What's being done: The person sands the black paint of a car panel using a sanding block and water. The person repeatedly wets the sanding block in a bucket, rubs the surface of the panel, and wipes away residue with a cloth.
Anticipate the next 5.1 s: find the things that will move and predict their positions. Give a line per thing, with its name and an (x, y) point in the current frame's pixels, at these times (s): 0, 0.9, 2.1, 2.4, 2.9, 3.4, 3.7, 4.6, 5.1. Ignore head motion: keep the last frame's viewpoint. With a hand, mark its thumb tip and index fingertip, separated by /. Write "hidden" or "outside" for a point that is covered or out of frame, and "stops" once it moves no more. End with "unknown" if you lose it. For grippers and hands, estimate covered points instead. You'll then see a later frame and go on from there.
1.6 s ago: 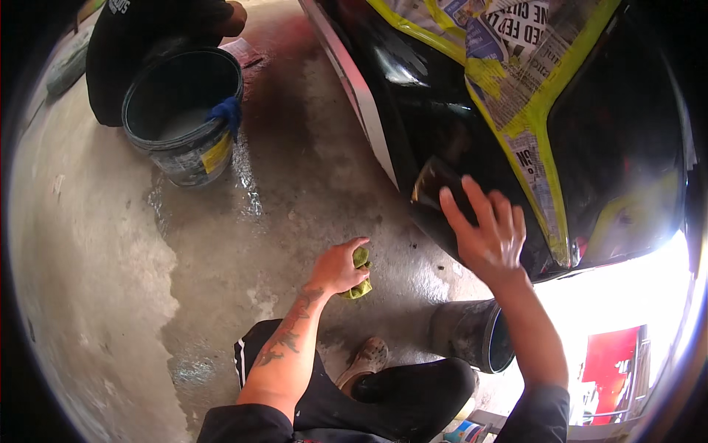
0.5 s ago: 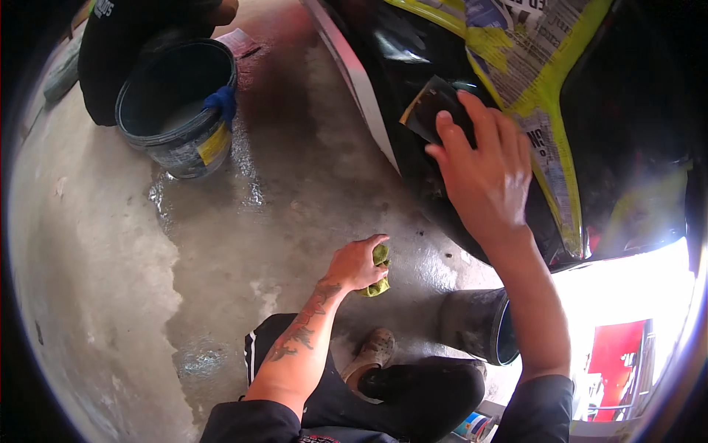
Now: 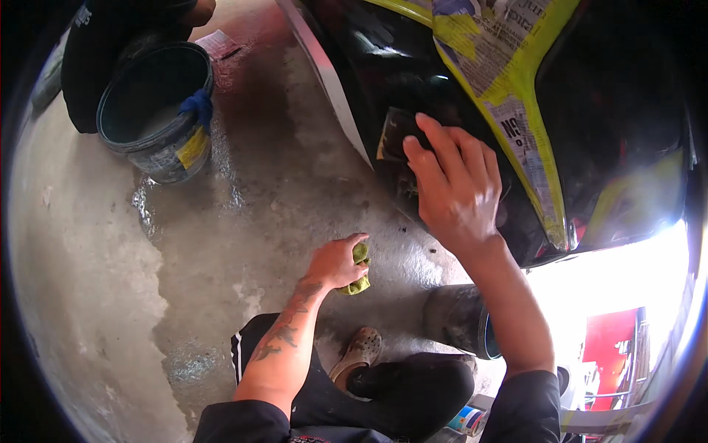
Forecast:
black sanding block: (409, 140) (445, 182) (414, 134) (411, 137) (407, 123) (431, 177) (423, 116) (410, 298) (382, 305)
yellow-green cloth: (357, 269) (354, 268) (354, 268) (354, 267) (351, 268) (357, 269) (351, 266) (377, 105) (423, 249)
left hand: (361, 263)/(363, 231) (357, 261)/(360, 230) (357, 263)/(359, 232) (360, 262)/(359, 229) (353, 263)/(353, 231) (360, 261)/(361, 229) (353, 259)/(355, 227) (401, 91)/(351, 20) (423, 263)/(442, 227)
right hand: (431, 184)/(425, 165) (460, 205)/(447, 184) (440, 162)/(427, 138) (429, 158)/(412, 135) (430, 153)/(419, 129) (450, 191)/(439, 172) (452, 156)/(437, 131) (407, 309)/(414, 286) (385, 313)/(382, 289)

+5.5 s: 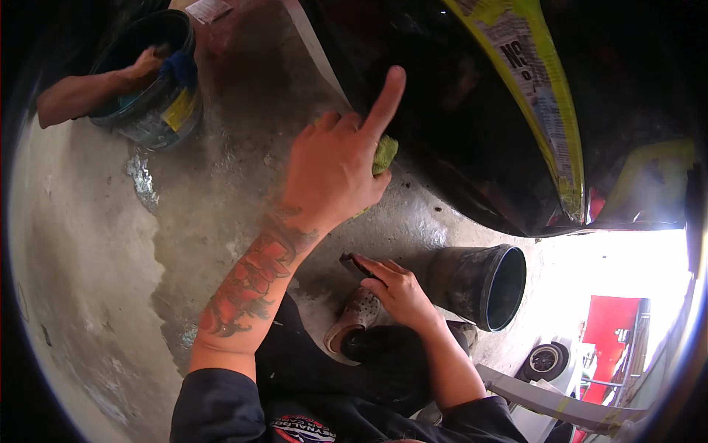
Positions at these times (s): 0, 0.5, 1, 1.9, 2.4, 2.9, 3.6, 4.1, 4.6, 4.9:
black sanding block: (357, 268) (475, 134) (423, 102) (393, 105) (429, 146) (434, 127) (397, 56) (400, 139) (414, 131) (395, 100)
yellow-green cloth: (379, 156) (352, 226) (338, 224) (342, 213) stops
left hand: (375, 160)/(398, 64) (362, 211)/(355, 140) (343, 213)/(340, 153) (345, 204)/(340, 149) (349, 204)/(345, 151) stops
right hand: (366, 278)/(361, 252) (482, 174)/(480, 139) (456, 118)/(418, 90) (429, 120)/(374, 86) (461, 153)/(426, 121) (458, 144)/(428, 110) (445, 92)/(406, 61) (423, 139)/(387, 113) (438, 135)/(402, 107) (430, 123)/(397, 95)

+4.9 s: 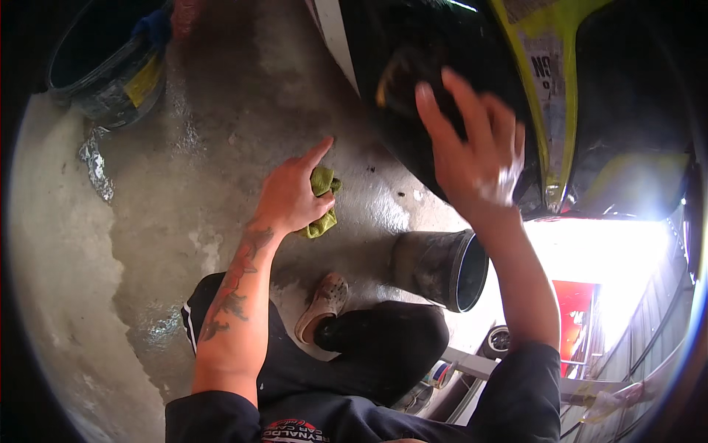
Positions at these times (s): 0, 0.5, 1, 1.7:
black sanding block: (415, 86) (411, 83) (370, 7) (401, 44)
right hand: (444, 114)/(420, 81) (434, 91)/(406, 51) (413, 58)/(387, 27) (448, 97)/(412, 64)

